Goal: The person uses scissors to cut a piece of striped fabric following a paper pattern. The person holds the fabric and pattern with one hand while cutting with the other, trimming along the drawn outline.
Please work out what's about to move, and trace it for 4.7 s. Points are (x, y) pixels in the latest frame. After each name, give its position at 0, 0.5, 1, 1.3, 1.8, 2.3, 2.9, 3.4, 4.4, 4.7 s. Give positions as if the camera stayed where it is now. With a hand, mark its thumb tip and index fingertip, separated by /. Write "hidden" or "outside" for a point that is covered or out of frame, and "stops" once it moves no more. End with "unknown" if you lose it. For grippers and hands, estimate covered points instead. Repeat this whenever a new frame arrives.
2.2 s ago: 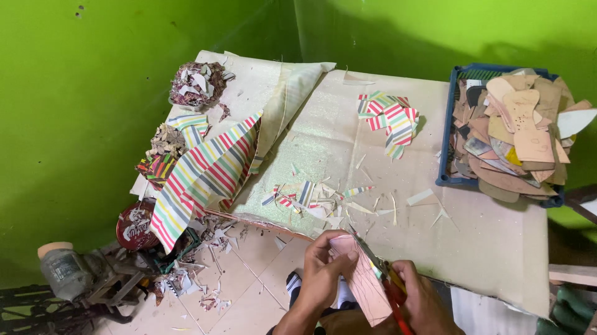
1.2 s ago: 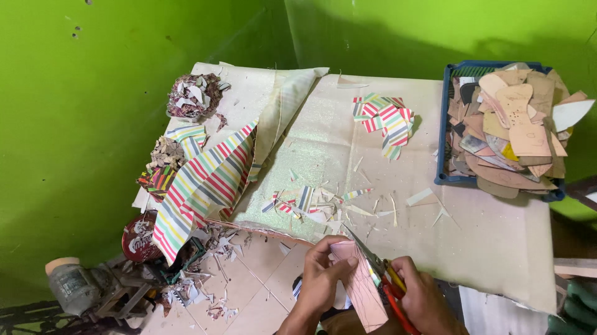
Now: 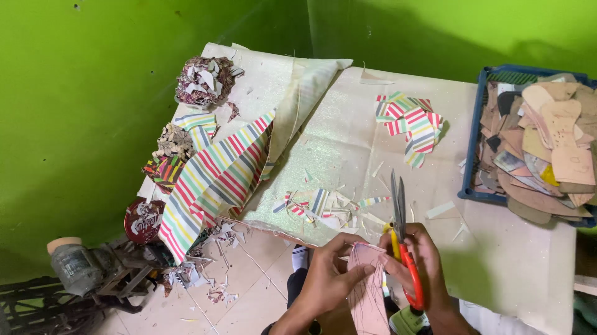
scissors with red and yellow handles: (402, 236) (367, 219) (343, 214) (341, 222) (334, 229) (339, 235) (335, 238) (335, 239) (346, 236) (345, 236)
pink paper pattern with striped fabric piece: (367, 289) (321, 260) (290, 251) (286, 252) (282, 258) (284, 267) (284, 270) (286, 270) (292, 257) (289, 256)
left hand: (371, 268)/(365, 245) (328, 241)/(329, 219) (297, 234)/(300, 212) (289, 232)/(296, 209) (292, 253)/(296, 219) (295, 241)/(298, 227) (295, 243)/(299, 230) (297, 240)/(304, 222) (306, 233)/(307, 231) (304, 230)/(302, 230)
right hand: (381, 258)/(391, 234) (345, 239)/(358, 218) (318, 234)/(332, 210) (316, 236)/(333, 222) (311, 241)/(330, 227) (315, 247)/(332, 234) (312, 249)/(329, 237) (313, 250)/(329, 237) (321, 245)/(338, 235) (320, 245)/(337, 238)

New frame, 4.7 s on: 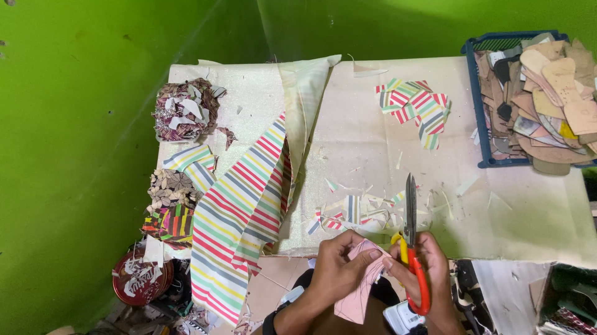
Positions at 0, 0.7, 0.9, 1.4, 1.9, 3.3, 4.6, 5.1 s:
scissors with red and yellow handles: (410, 242) (420, 248) (417, 251) (449, 247) (435, 251) (467, 263) (550, 239) (551, 233)
pink paper pattern with striped fabric piece: (362, 282) (368, 289) (369, 290) (380, 284) (376, 277) (407, 261) (490, 241) (496, 239)
left hand: (376, 251)/(369, 251) (382, 263)/(377, 256) (388, 268)/(381, 258) (382, 283)/(393, 265) (361, 280)/(369, 268) (380, 255)/(379, 253) (475, 252)/(481, 252) (486, 250)/(492, 247)
right hand: (386, 259)/(401, 246) (395, 266)/(410, 251) (397, 271)/(409, 253) (421, 268)/(424, 240) (410, 272)/(422, 246) (441, 278)/(462, 262) (526, 265)/(544, 249) (528, 260)/(545, 244)

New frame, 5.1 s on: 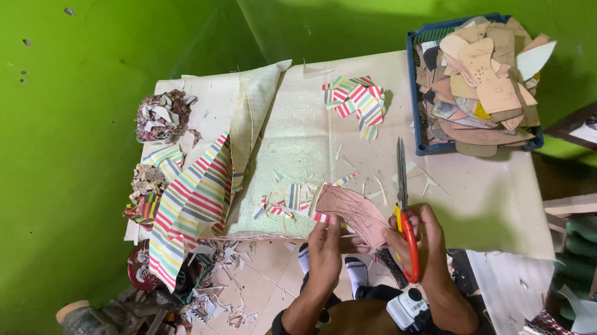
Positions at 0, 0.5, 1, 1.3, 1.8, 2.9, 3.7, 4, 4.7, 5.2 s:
scissors with red and yellow handles: (404, 207) (400, 214) (389, 228) (385, 233) (367, 243) (365, 252) (363, 252) (365, 253) (364, 259) (365, 259)
pink paper pattern with striped fabric piece: (353, 211) (353, 217) (351, 220) (351, 220) (337, 232) (317, 234) (315, 234) (316, 235) (324, 238) (321, 241)
left hand: (334, 218)/(349, 219) (333, 220)/(347, 225) (347, 233)/(348, 233) (356, 232)/(355, 234) (335, 235)/(341, 228) (317, 233)/(321, 224) (313, 233)/(313, 226) (315, 234)/(315, 226) (323, 233)/(326, 226) (322, 236)/(325, 228)
right hand: (383, 231)/(399, 217) (382, 236)/(399, 224) (373, 247)/(389, 235) (372, 250)/(388, 239) (360, 260)/(374, 245) (353, 286)/(375, 241) (351, 287)/(376, 237) (356, 284)/(380, 243) (370, 276)/(362, 260) (383, 258)/(365, 268)

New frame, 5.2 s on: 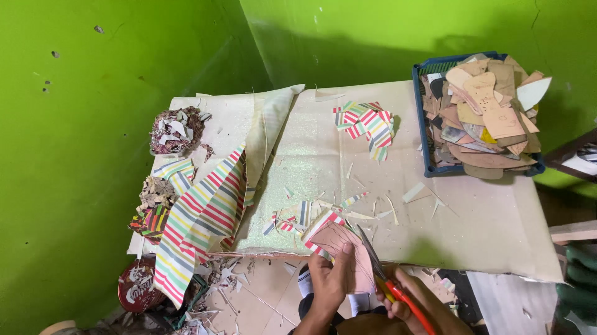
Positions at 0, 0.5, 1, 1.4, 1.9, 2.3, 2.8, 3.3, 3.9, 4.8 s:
scissors with red and yellow handles: (382, 274) (379, 278) (379, 279) (380, 279) (381, 278) (383, 276) (383, 273) (402, 256) (391, 244) (404, 288)
pink paper pattern with striped fabric piece: (345, 251) (342, 254) (341, 257) (342, 257) (341, 257) (346, 257) (347, 259) (347, 256) (361, 263) (344, 263)
left hand: (347, 246)/(349, 238) (341, 249)/(342, 240) (342, 251)/(342, 241) (343, 253)/(345, 245) (342, 252)/(341, 234) (347, 253)/(351, 241) (350, 254)/(354, 249) (349, 252)/(353, 239) (359, 253)/(361, 242) (332, 239)/(336, 228)
right hand: (400, 274)/(382, 284) (392, 279)/(383, 279) (398, 275)/(383, 293) (403, 271)/(387, 287) (381, 312)/(380, 266) (382, 312)/(386, 269) (382, 314)/(389, 274) (406, 292)/(394, 261) (374, 268)/(381, 250) (413, 320)/(409, 283)

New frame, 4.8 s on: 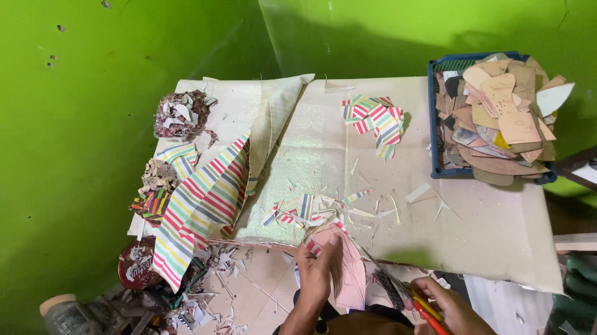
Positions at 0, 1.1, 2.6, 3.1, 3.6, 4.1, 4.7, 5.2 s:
scissors with red and yellow handles: (403, 289) (389, 279) (388, 275) (383, 270) (377, 260) (355, 223) (358, 220) (352, 211)
pink paper pattern with striped fabric piece: (345, 263) (360, 275) (358, 278) (354, 279) (336, 278) (308, 274) (302, 242) (295, 205)
left hand: (334, 238)/(339, 227) (355, 249)/(358, 239) (357, 252)/(358, 241) (355, 252)/(356, 245) (340, 253)/(342, 247) (320, 253)/(324, 247) (289, 214)/(303, 230) (267, 230)/(295, 206)
right hand: (411, 322)/(409, 285) (397, 308)/(378, 265) (389, 306)/(396, 258) (383, 306)/(384, 266) (369, 299)/(378, 265) (338, 245)/(345, 226) (335, 240)/(348, 224) (326, 220)/(341, 213)

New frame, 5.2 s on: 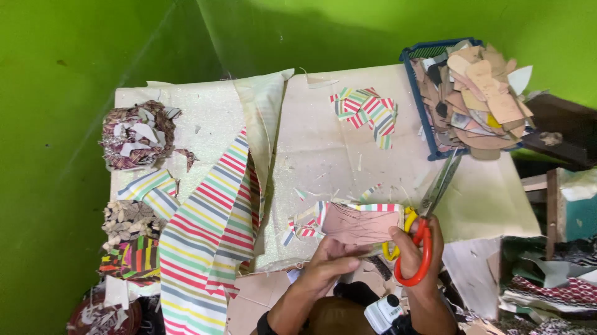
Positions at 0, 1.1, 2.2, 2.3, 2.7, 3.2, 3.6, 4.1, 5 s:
scissors with red and yellow handles: (424, 216) (410, 253) (459, 242) (455, 242) (444, 243) (439, 248) (440, 243) (433, 238) (402, 246)
pink paper pattern with striped fabric piece: (361, 223) (372, 212) (418, 217) (416, 218) (412, 219) (408, 223) (403, 221) (399, 220) (359, 229)
left hand: (358, 264)/(365, 226) (397, 215)/(385, 206) (443, 209)/(434, 211) (443, 210)/(432, 211) (438, 211)/(425, 208) (432, 216)/(425, 214) (430, 218)/(424, 222) (427, 216)/(420, 219) (382, 225)/(377, 222)
right hand: (396, 232)/(410, 220) (414, 284)/(405, 254) (481, 271)/(445, 249) (476, 269)/(445, 251) (461, 274)/(450, 257) (453, 280)/(439, 255) (463, 276)/(433, 253) (448, 257)/(428, 247) (417, 275)/(398, 254)

